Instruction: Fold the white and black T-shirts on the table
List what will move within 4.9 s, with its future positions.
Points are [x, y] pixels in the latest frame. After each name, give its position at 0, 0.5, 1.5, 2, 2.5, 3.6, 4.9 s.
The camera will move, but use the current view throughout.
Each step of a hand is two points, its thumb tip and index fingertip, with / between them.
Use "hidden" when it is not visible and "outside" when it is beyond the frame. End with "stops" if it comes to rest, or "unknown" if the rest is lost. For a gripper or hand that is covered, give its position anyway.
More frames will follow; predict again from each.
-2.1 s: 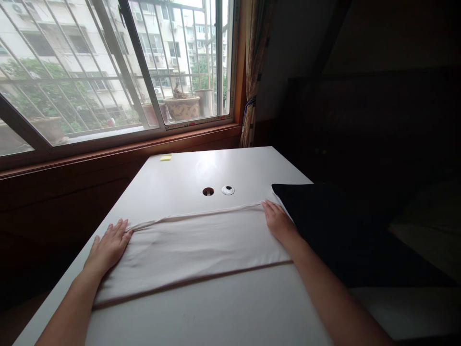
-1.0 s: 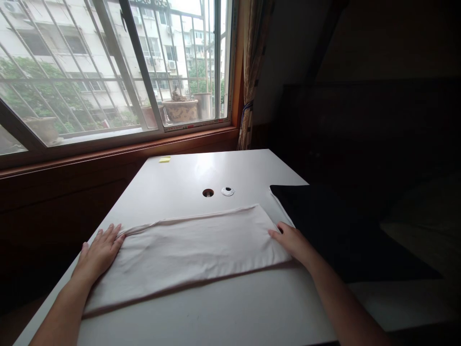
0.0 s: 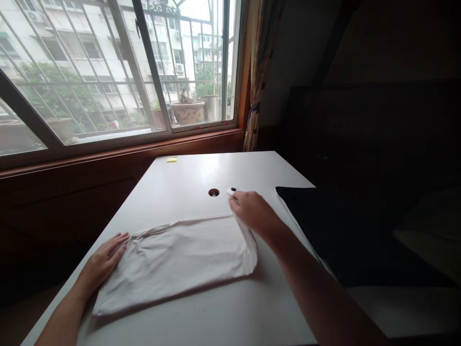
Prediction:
white T-shirt: [184, 260] [170, 263] [219, 245] [226, 244] [228, 242] [230, 240] [212, 247]
left hand: [126, 247]/[128, 236] [126, 248]/[129, 238] [170, 237]/[174, 234] [208, 220]/[208, 222] [205, 215]/[206, 217] [217, 207]/[215, 196] [169, 221]/[170, 213]
right hand: [232, 199]/[231, 206] [213, 228]/[212, 219] [232, 281]/[226, 268] [233, 280]/[234, 278] [234, 278]/[236, 279] [238, 271]/[238, 274] [186, 306]/[192, 302]

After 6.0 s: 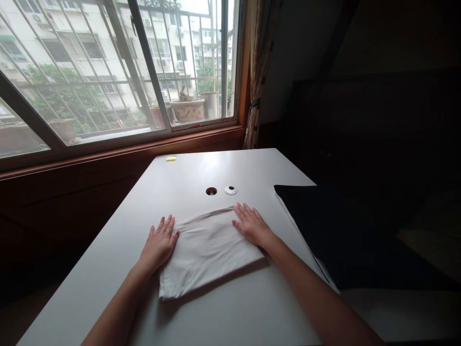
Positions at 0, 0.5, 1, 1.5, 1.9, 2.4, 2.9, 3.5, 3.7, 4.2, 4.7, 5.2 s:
white T-shirt: [209, 250] [212, 249] [211, 249] [209, 251] [208, 249] [207, 247] [209, 248] [206, 248] [205, 250] [203, 250] [223, 257] [228, 260]
left hand: [177, 232]/[175, 219] [209, 251]/[209, 230] [186, 260]/[183, 239] [189, 244]/[191, 227] [191, 236]/[188, 220] [176, 232]/[173, 219] [202, 252]/[202, 232] [166, 264]/[167, 243] [161, 251]/[157, 230] [181, 227]/[181, 220] [191, 260]/[182, 264] [205, 241]/[201, 222]
right hand: [233, 221]/[234, 207] [241, 220]/[237, 210] [240, 224]/[235, 214] [217, 233]/[209, 223] [207, 229]/[207, 213] [233, 213]/[233, 202] [239, 223]/[241, 211] [243, 239]/[244, 223] [245, 245]/[245, 226] [251, 250]/[256, 250] [251, 211]/[253, 213] [251, 234]/[256, 215]

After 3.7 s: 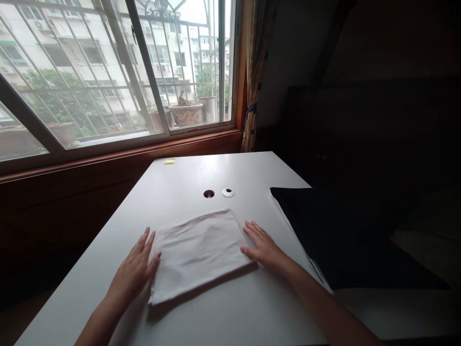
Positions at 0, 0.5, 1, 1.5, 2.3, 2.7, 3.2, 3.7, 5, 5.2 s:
white T-shirt: [202, 252] [200, 252] [219, 259] [224, 262] [234, 271] [296, 249] [322, 214] [334, 212] [337, 227] [333, 229]
left hand: [158, 254]/[155, 233] [178, 229]/[179, 222] [188, 262]/[179, 266] [202, 243]/[198, 224] [220, 255]/[213, 225] [271, 237]/[255, 199] [309, 209]/[282, 194] [324, 227]/[311, 204] [345, 270]/[345, 275] [322, 267]/[325, 275]
right hand: [242, 247]/[242, 228] [247, 252]/[252, 251] [248, 213]/[250, 214] [248, 235]/[252, 217] [259, 257]/[251, 238] [320, 228]/[310, 209] [342, 206]/[343, 197] [363, 214]/[363, 200] [389, 245]/[380, 239] [368, 226]/[357, 219]

